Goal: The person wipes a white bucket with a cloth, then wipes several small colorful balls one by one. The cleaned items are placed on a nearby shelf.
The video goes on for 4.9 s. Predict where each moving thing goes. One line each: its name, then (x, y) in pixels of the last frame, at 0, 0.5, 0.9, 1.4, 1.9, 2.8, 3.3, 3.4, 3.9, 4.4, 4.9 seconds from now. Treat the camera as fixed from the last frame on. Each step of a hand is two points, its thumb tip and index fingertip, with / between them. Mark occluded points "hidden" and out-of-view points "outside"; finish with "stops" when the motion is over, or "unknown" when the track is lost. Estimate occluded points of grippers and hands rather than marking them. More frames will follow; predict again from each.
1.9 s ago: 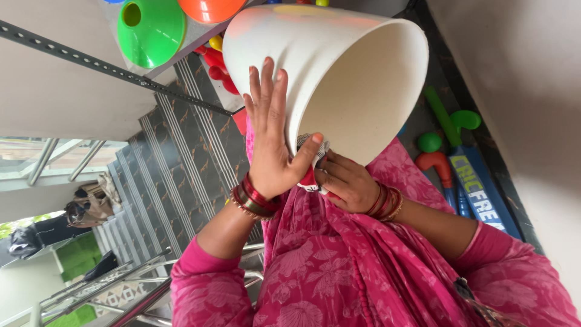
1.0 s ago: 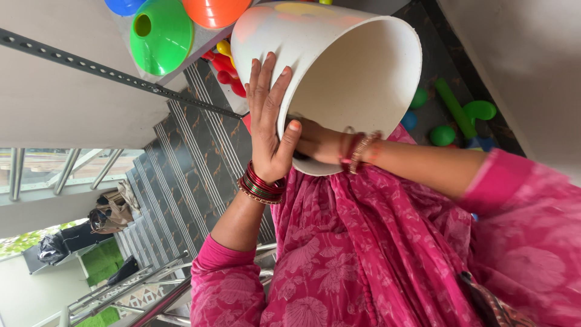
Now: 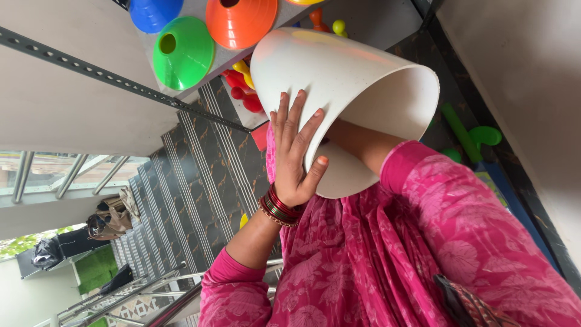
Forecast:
white plastic bucket: (341, 104) (343, 104) (335, 111) (346, 113) (338, 107) (305, 125) (309, 124) (314, 124) (300, 122) (298, 140) (304, 119)
red, white and black patterned cloth: (330, 140) (341, 134) hidden hidden hidden hidden (339, 186) (379, 146) (307, 204) (351, 185) (346, 198)
left hand: (328, 157)/(323, 111) (327, 182)/(303, 125) (340, 204)/(307, 187) (346, 162)/(365, 107) (335, 148)/(360, 87) (350, 160)/(366, 110) (315, 164)/(330, 112) (312, 168)/(331, 117) (311, 162)/(316, 107) (313, 161)/(299, 96) (339, 164)/(311, 94)
right hand: (288, 143)/(275, 124) (335, 127)/(325, 105) (323, 138)/(315, 115) (299, 167)/(288, 144) (298, 93)/(296, 70) (297, 127)/(294, 110) (340, 187)/(330, 168) (367, 170)/(357, 148) (307, 218)/(297, 174) (358, 204)/(346, 198) (345, 202)/(342, 179)

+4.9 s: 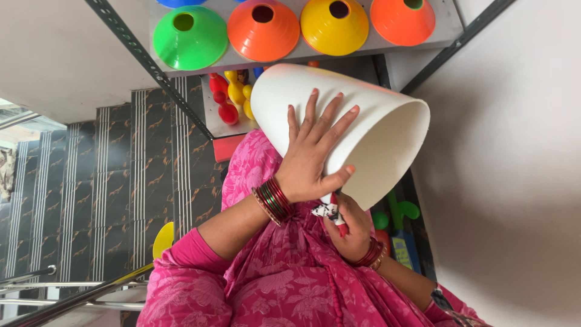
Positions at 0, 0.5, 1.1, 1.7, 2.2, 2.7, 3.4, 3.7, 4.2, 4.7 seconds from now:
white plastic bucket: (340, 127) (335, 132) (328, 126) (317, 125) (324, 126) (329, 127) (329, 126) (330, 127) (362, 144) (382, 94)
red, white and black patterned cloth: (330, 211) (357, 197) (320, 213) (326, 213) (352, 183) hidden hidden hidden (365, 207) (453, 132)
left hand: (353, 171)/(354, 111) (330, 159)/(341, 112) (335, 163)/(346, 114) (349, 182)/(353, 125) (334, 173)/(348, 130) (349, 185)/(365, 149) (347, 202)/(368, 170) (347, 197)/(363, 161) (315, 169)/(321, 117) (360, 218)/(357, 160)
right hand: (326, 215)/(334, 193) (358, 220)/(342, 208) (315, 215)/(317, 195) (317, 215)/(324, 197) (339, 198)/(336, 182) (295, 190)/(291, 168) (323, 154)/(322, 134) (315, 182)/(308, 165) (359, 237)/(341, 212) (432, 176)/(396, 161)

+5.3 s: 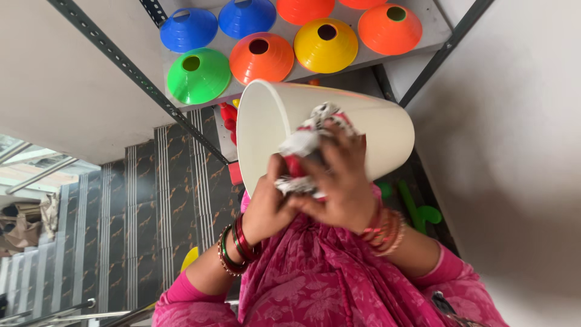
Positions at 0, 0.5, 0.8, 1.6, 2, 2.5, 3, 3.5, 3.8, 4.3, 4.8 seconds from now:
white plastic bucket: (329, 134) (328, 157) (329, 164) (353, 168) (351, 170) (355, 162) (362, 147) (362, 152) (362, 160) (359, 161) (362, 154)
red, white and black patterned cloth: (313, 147) (387, 127) (410, 129) (304, 178) (390, 153) (433, 134) (338, 162) (349, 166) (396, 144) (426, 129) (389, 139)
left hand: (302, 191)/(291, 162) (281, 219)/(282, 179) (274, 212)/(272, 171) (295, 243)/(306, 224) (292, 234)/(301, 207) (300, 229)/(309, 219) (314, 229)/(318, 218) (314, 236)/(317, 224) (315, 240)/(319, 230) (303, 234)/(313, 228) (308, 230)/(310, 221)
right hand: (293, 198)/(299, 153) (369, 155)/(382, 128) (392, 152)/(403, 131) (288, 222)/(274, 193) (369, 174)/(375, 146) (415, 145)/(427, 127) (308, 189)/(308, 164) (323, 196)/(318, 172) (370, 165)/(379, 141) (404, 144)/(416, 128) (358, 157)/(368, 134)

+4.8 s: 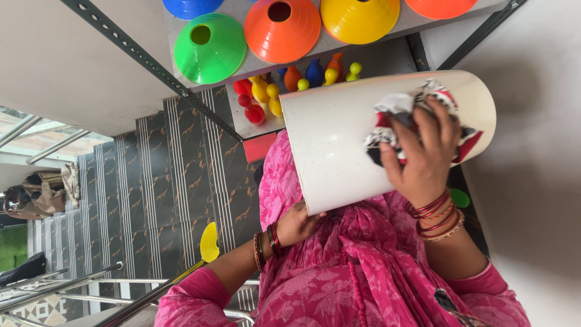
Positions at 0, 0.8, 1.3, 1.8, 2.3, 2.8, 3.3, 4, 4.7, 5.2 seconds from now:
white plastic bucket: (383, 136) (382, 123) (369, 122) (362, 121) (365, 126) (374, 133) (382, 131) (375, 140) (370, 143) (370, 144)
red, white and black patterned cloth: (418, 123) (329, 146) (351, 135) (424, 112) (451, 113) (410, 128) (327, 165) (414, 131) (450, 127) (442, 123)
left hand: (323, 216)/(325, 207) (312, 194)/(317, 181) (302, 200)/(303, 174) (302, 197)/(299, 170) (309, 193)/(299, 161) (315, 208)/(310, 181) (306, 216)/(314, 204) (315, 217)/(321, 198) (325, 181)/(326, 147) (311, 190)/(314, 156)
right hand: (381, 143)/(393, 117) (304, 182)/(291, 161) (323, 167)/(312, 142) (398, 134)/(409, 108) (425, 129)/(442, 108) (368, 150)/(376, 125) (299, 202)/(288, 186) (379, 153)/(386, 126) (426, 147)/(441, 123) (411, 140)/(423, 115)

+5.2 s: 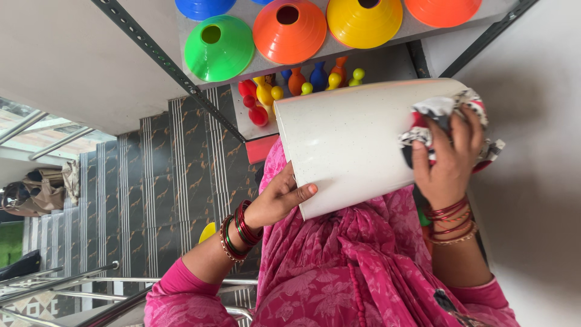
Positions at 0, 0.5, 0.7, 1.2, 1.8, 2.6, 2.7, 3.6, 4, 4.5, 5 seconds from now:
red, white and black patterned cloth: (445, 127) (364, 143) (335, 160) (345, 160) (420, 142) (449, 135) (447, 135) (340, 166) (352, 164) (444, 128) (444, 140)
left hand: (314, 189)/(318, 156) (318, 206)/(320, 162) (311, 215)/(324, 181) (308, 212)/(321, 189) (312, 215)/(321, 184) (319, 194)/(321, 165) (319, 197)/(322, 168) (318, 223)/(329, 194) (324, 224)/(332, 200) (327, 221)/(335, 195) (325, 196)/(333, 181)
right hand: (414, 143)/(427, 119) (329, 176)/(325, 148) (300, 196)/(291, 174) (313, 200)/(304, 179) (384, 162)/(399, 136) (421, 150)/(438, 127) (419, 150)/(436, 127) (303, 206)/(297, 184) (317, 203)/(307, 181) (415, 147)/(428, 122) (410, 157)/(425, 133)

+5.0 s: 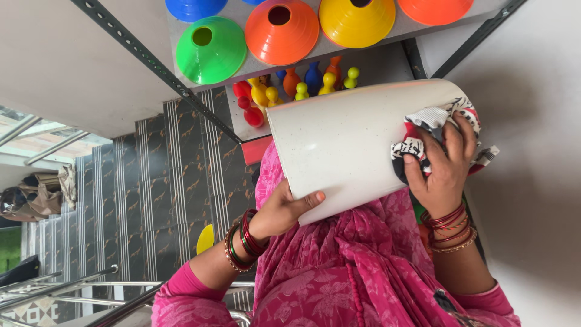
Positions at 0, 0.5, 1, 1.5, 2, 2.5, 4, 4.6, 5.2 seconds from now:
white plastic bucket: (365, 147) (369, 142) (374, 140) (369, 142) (364, 145) (371, 139) (368, 139) (368, 143) (378, 136)
red, white and black patterned cloth: (438, 138) (399, 144) (330, 169) (424, 129) (450, 121) (413, 129) (447, 117) (445, 120) (344, 154)
left hand: (321, 196)/(329, 181) (327, 211)/(334, 198) (317, 219)/(324, 182) (322, 218)/(330, 204) (308, 179)/(318, 160) (324, 206)/(331, 189) (321, 214)/(331, 197) (322, 190)/(328, 175) (311, 207)/(320, 188)
right hand: (405, 156)/(419, 131) (357, 168)/(365, 139) (301, 209)/(292, 195) (387, 155)/(395, 126) (420, 137)/(433, 114) (373, 155)/(382, 125) (417, 133)/(429, 109) (414, 139)/(427, 114) (301, 190)/(288, 165)

